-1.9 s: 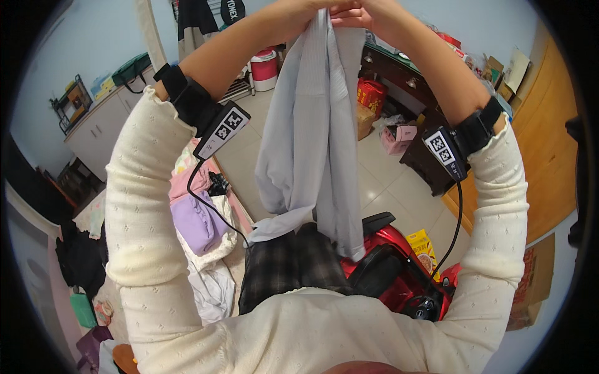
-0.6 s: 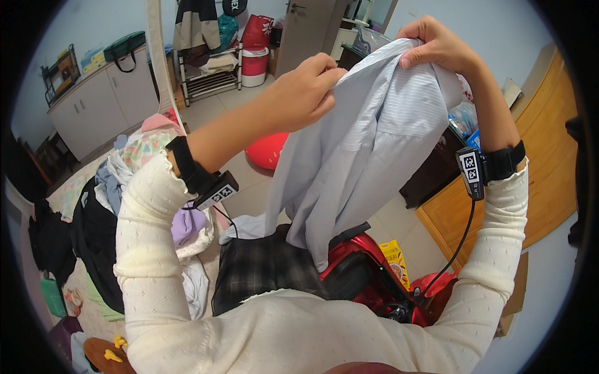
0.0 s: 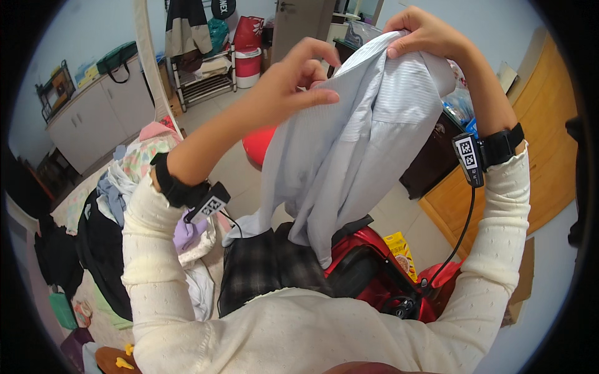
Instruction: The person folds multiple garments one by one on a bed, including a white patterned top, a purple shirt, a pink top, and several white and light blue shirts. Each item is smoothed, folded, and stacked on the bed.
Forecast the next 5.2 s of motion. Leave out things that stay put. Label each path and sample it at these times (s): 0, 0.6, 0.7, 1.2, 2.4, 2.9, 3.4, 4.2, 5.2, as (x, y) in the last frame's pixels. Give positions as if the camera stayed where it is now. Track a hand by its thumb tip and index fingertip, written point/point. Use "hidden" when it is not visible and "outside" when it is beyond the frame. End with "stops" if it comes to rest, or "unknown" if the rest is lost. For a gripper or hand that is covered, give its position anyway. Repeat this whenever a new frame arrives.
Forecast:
light blue striped shirt: (354, 145) (370, 154) (369, 149) (345, 113) (381, 112) (355, 106) (306, 101) (249, 194) (253, 308)
left hand: (334, 101)/(332, 87) (357, 130)/(339, 128) (348, 117)/(338, 115) (324, 45)/(330, 37) (211, 113)/(209, 116) (147, 74)/(146, 77) (128, 83)/(127, 86) (64, 193)/(62, 183) (77, 163)/(78, 150)
right hand: (387, 56)/(388, 49) (371, 49)/(372, 43) (381, 57)/(378, 47) outside unknown

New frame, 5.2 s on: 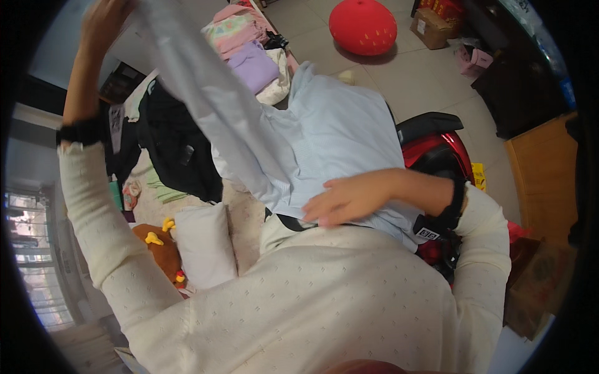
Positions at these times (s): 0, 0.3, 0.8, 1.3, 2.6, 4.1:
light blue striped shirt: (314, 145) (353, 153) (366, 163) (361, 162) (353, 167) (354, 104)
left hand: (131, 3)/outside (465, 61)/(487, 52) (344, 167)/(365, 152) (330, 194)/(347, 151) (306, 201)/(333, 164) (285, 94)/(300, 104)
right hand: (324, 214)/(305, 202) (483, 64)/(453, 43) (469, 155)/(454, 139) (447, 151)/(451, 148) (419, 188)/(401, 206) (429, 111)/(414, 110)

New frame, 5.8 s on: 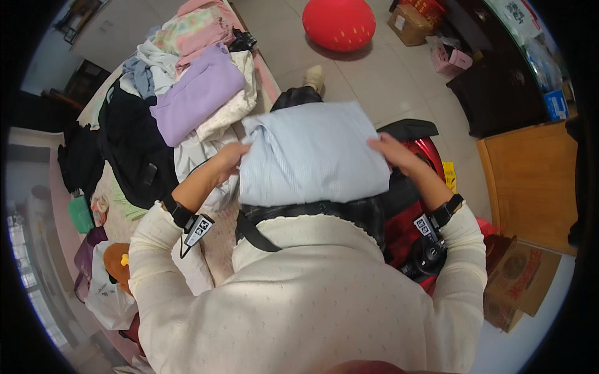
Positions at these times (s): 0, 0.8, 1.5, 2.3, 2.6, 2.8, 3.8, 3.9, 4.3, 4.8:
light blue striped shirt: (314, 154) (241, 141) (169, 259) (163, 250) (163, 250) hidden hidden hidden hidden hidden
white collared shirt: (201, 161) (201, 161) (201, 161) (229, 161) (165, 176) (72, 232) hidden outside outside outside
left hand: (255, 140)/(259, 151) (162, 164)/(175, 151) (177, 309)/(171, 304) (221, 180)/(223, 184) (149, 217)/(156, 216) (68, 252)/(75, 248) unknown
right hand: (368, 142)/(368, 142) (330, 118)/(305, 117) (140, 229)/(140, 200) (236, 124)/(207, 104) (228, 104)/(204, 101) (232, 114)/(208, 106) unknown

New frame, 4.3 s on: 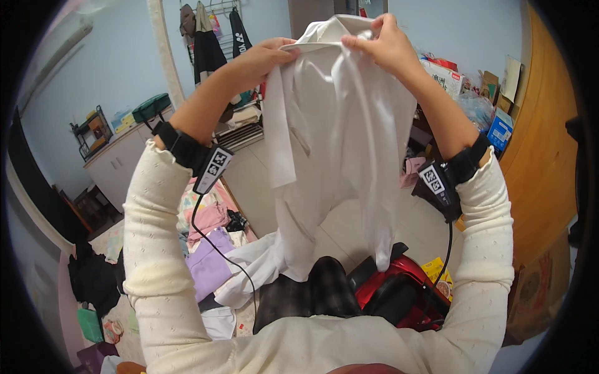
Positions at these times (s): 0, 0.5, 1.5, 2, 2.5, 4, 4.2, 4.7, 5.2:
white collared shirt: (337, 136) (321, 171) (329, 180) (338, 141) (339, 120) (323, 150) (311, 152) (327, 160) (320, 142)
left hand: (300, 54)/(307, 49) (299, 81)/(300, 92) (298, 113)/(309, 118) (285, 54)/(290, 55) (283, 4)/outside (293, 47)/(299, 51) (307, 46)/(315, 50) (334, 100)/(340, 92) (277, 56)/(283, 51)
right hand: (341, 41)/(363, 27) (338, 83)/(330, 96) (358, 98)/(349, 105) (406, 40)/(396, 33) outside (364, 57)/(361, 55) (340, 47)/(324, 73) (352, 85)/(363, 75) (386, 105)/(379, 107)

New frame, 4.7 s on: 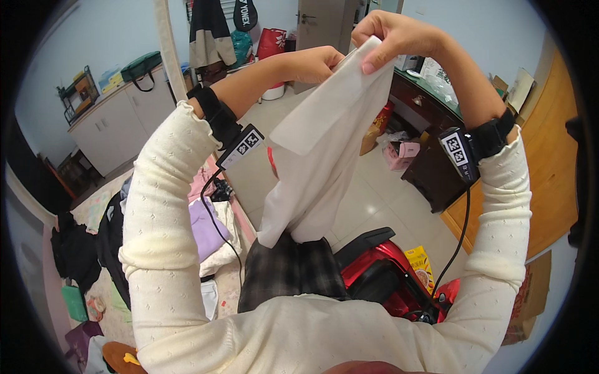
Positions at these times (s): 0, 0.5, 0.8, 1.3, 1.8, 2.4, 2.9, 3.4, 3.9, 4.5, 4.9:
white collared shirt: (323, 145) (317, 122) (319, 123) (320, 133) (330, 128) (317, 139) (335, 154) (350, 163) (338, 145) (360, 167) (357, 161)
left hand: (340, 83)/(347, 74) (281, 25)/(288, 21) (278, 28)/(278, 27) (290, 33)/(286, 34) (293, 32)/(279, 29) (337, 59)/(339, 41) (329, 112)/(324, 94) (343, 119)/(341, 118) (324, 81)/(324, 62) (358, 140)/(355, 131) (336, 123)/(340, 114)
right hand: (366, 73)/(379, 64) (395, 96)/(387, 97) (389, 120)/(387, 112) (382, 60)/(384, 45) (372, 71)/(371, 67) (341, 51)/(345, 21) (380, 70)/(370, 54) (408, 87)/(401, 68) (406, 93)/(396, 75) (391, 103)/(382, 85) (407, 113)/(401, 94)

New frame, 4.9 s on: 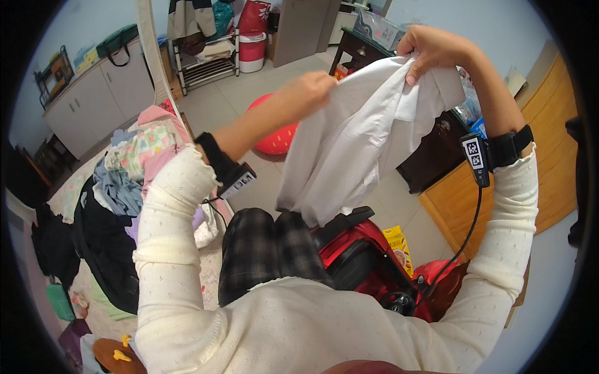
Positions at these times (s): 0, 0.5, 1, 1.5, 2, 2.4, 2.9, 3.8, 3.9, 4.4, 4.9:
white collared shirt: (351, 136) (334, 122) (314, 113) (349, 136) (349, 130) (339, 105) (350, 107) (348, 93) (347, 100) (342, 114) (355, 123)
left hand: (329, 93)/(335, 83) (306, 49)/(303, 43) (280, 5)/(283, 4) (324, 109)/(326, 104) (333, 82)/(327, 82) (326, 76)/(327, 69) (316, 54)/(326, 59) (342, 24)/(334, 20) (340, 55)/(331, 46) (343, 63)/(337, 56) (322, 118)/(319, 112)
right hand: (410, 89)/(404, 69) (417, 74)/(404, 55) (416, 55)/(402, 34) (395, 65)/(402, 59) (414, 82)/(400, 60) (411, 8)/(406, 5) outside/(438, 1) outside outside (396, 10)/(392, 7) outside

